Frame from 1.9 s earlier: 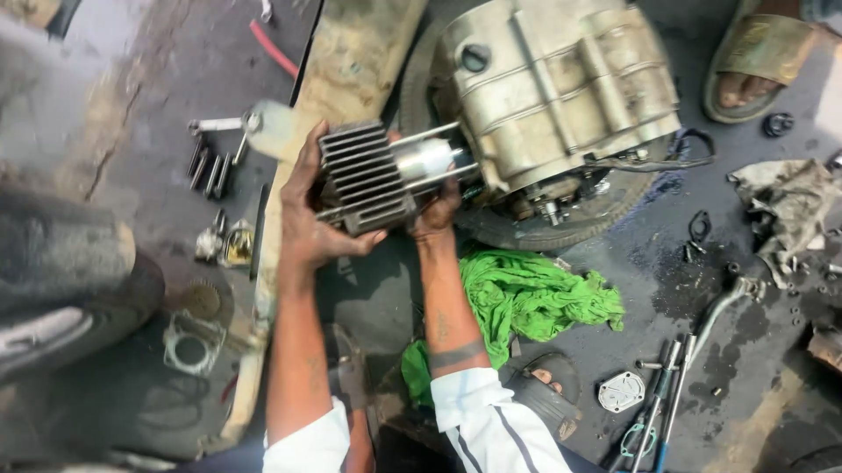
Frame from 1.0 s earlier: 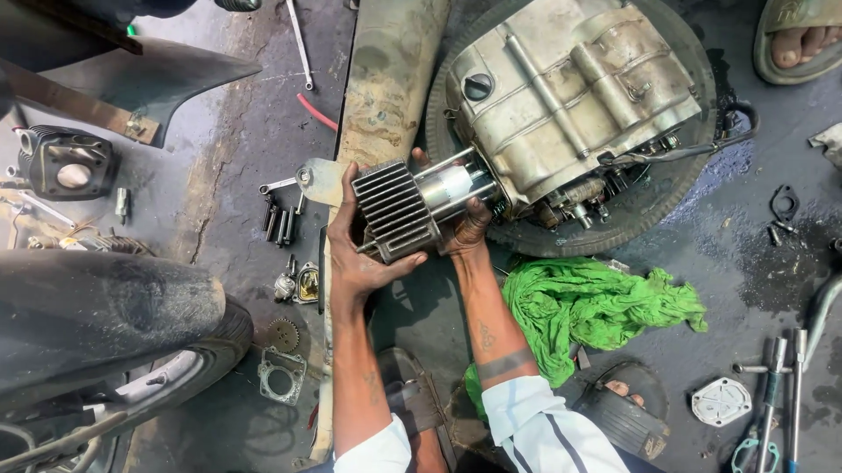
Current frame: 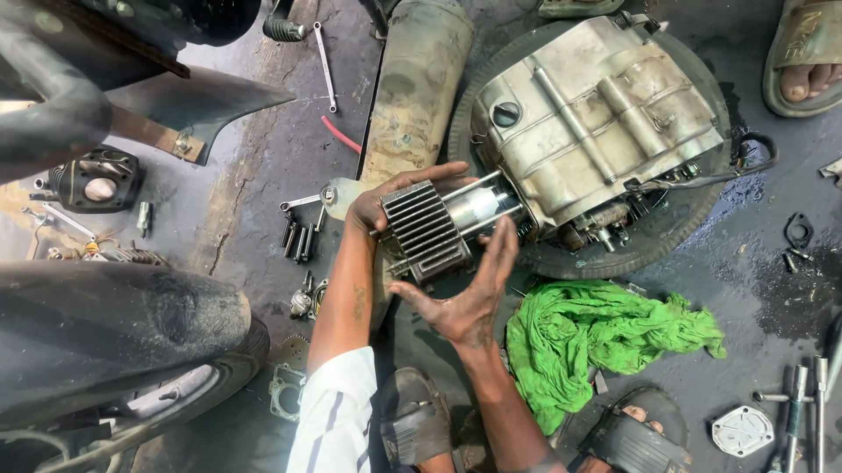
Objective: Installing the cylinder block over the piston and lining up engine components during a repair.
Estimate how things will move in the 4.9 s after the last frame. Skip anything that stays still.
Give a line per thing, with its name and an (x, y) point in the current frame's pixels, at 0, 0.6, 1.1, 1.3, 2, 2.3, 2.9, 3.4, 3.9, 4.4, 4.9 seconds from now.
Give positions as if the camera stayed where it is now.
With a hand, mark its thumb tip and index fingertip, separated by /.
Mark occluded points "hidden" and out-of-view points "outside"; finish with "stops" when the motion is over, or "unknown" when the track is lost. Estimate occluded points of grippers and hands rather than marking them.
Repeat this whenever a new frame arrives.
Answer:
finned cylinder block: (425, 231) (425, 228) (425, 229) (427, 232) (434, 231) (441, 225) (443, 224) (440, 227) (435, 227) (440, 222) (440, 222)
metal timing chain: (523, 229) (523, 229) (523, 229) (523, 229) (523, 229) (523, 229) (523, 229) (523, 229) (512, 230) stops
left hand: (375, 225)/(463, 165) (384, 231)/(476, 160) (384, 229)/(468, 164) (385, 227)/(468, 166) (390, 226)/(471, 159) (394, 222)/(473, 162) (401, 236)/(482, 165) (399, 239)/(480, 168) (392, 239)/(468, 163) (312, 214)/(310, 207) (438, 277)/(429, 263)
right hand: (395, 286)/(507, 215) (414, 274)/(506, 207) (412, 278)/(500, 206) (416, 278)/(500, 207) (424, 275)/(489, 215) (423, 275)/(487, 217) (431, 271)/(488, 211) (422, 283)/(495, 196) (429, 299)/(491, 195) (486, 253)/(505, 244) (492, 243)/(509, 236)

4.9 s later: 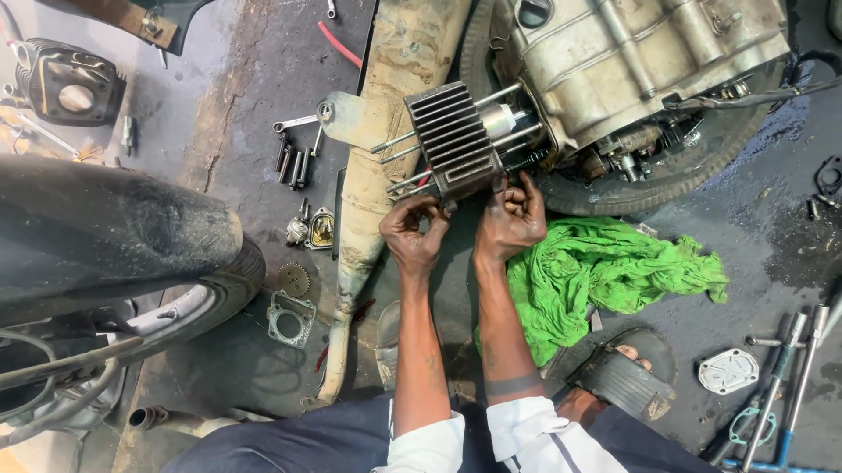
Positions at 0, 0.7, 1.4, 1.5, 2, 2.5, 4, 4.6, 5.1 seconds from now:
metal timing chain: (518, 164) (524, 160) (527, 160) (527, 158) (523, 157) (523, 157) (511, 164) (516, 162) (403, 219)
left hand: (442, 213)/(433, 197) (469, 232)/(455, 193) (474, 234)/(447, 227) (473, 235)/(444, 229) (474, 238)/(445, 229) (471, 234)/(454, 195) (453, 220)/(429, 195) (461, 221)/(426, 204) (401, 216)/(392, 222)
right hand: (500, 178)/(519, 171) (504, 177)/(530, 164) (514, 171)/(530, 167) (515, 168)/(529, 165) (519, 175)/(516, 182) (490, 201)/(507, 171) (520, 181)/(505, 197) (526, 175)/(512, 179) (508, 197)/(525, 208)

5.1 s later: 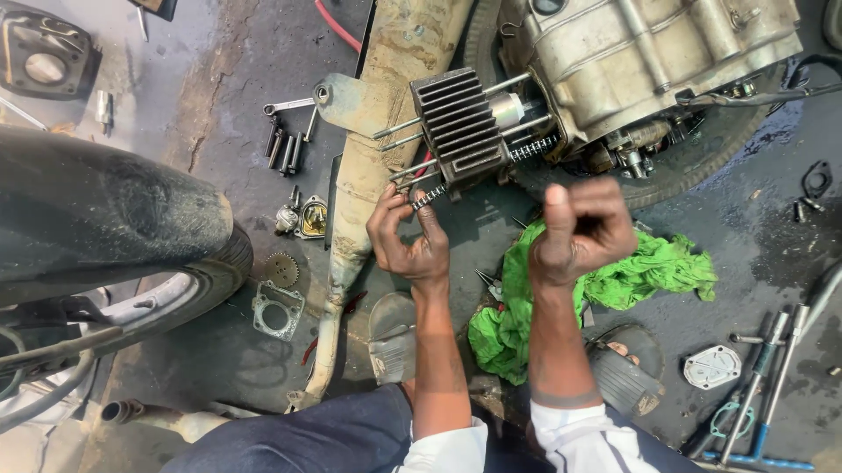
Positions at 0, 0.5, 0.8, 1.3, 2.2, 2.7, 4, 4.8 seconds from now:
finned cylinder block: (460, 127) (476, 121) (474, 108) (506, 104) (514, 109) (514, 109) (526, 116) (524, 108)
metal timing chain: (430, 196) (439, 182) (434, 174) (451, 175) (460, 172) (473, 175) (480, 196) (469, 196)
left hand: (420, 193)/(410, 198) (419, 172)/(405, 161) (423, 174)/(397, 140) (428, 181)/(400, 143) (438, 182)/(381, 170) (453, 178)/(427, 110) (525, 217)/(469, 92) (499, 205)/(479, 89)
right hand: (544, 188)/(556, 202) (464, 205)/(443, 107) (468, 195)/(438, 97) (505, 188)/(460, 93) (428, 204)/(451, 179) (411, 190)/(433, 179) (402, 214)/(436, 218) (385, 210)/(415, 215)

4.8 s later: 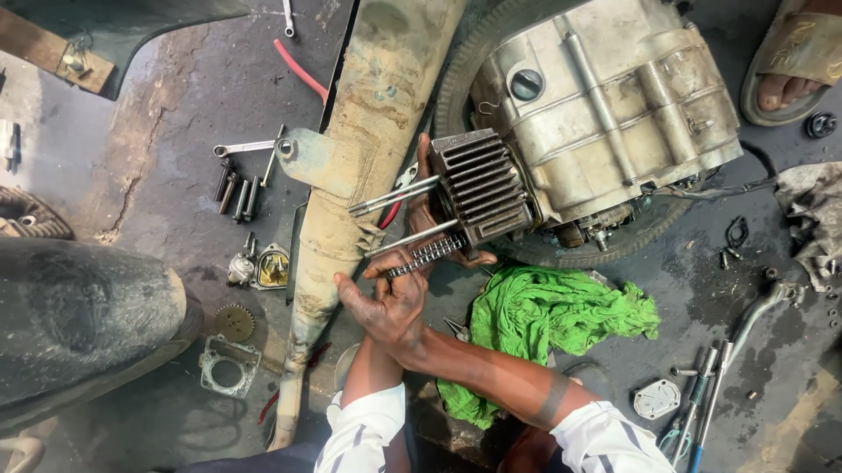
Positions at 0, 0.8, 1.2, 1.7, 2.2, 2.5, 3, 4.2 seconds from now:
finned cylinder block: (482, 185) (472, 182) (473, 179) (471, 162) (480, 144) (492, 142) stops
metal timing chain: (426, 256) (436, 247) (426, 247) (446, 222) (422, 220) (435, 216) (429, 213) hidden
left hand: (456, 263)/(427, 143) (476, 262)/(418, 150) (428, 237)/(450, 150) (423, 214)/(443, 155) (413, 214)/(438, 177) (409, 212)/(436, 184) (437, 207)/(455, 213) (412, 196)/(434, 150)
right hand: (339, 277)/(372, 281) (410, 250)/(379, 274) (368, 259)/(371, 276) (452, 233)/(408, 264) (368, 232)/(366, 233) (354, 257)/(414, 204) (419, 246)/(422, 227) (379, 246)/(406, 224)

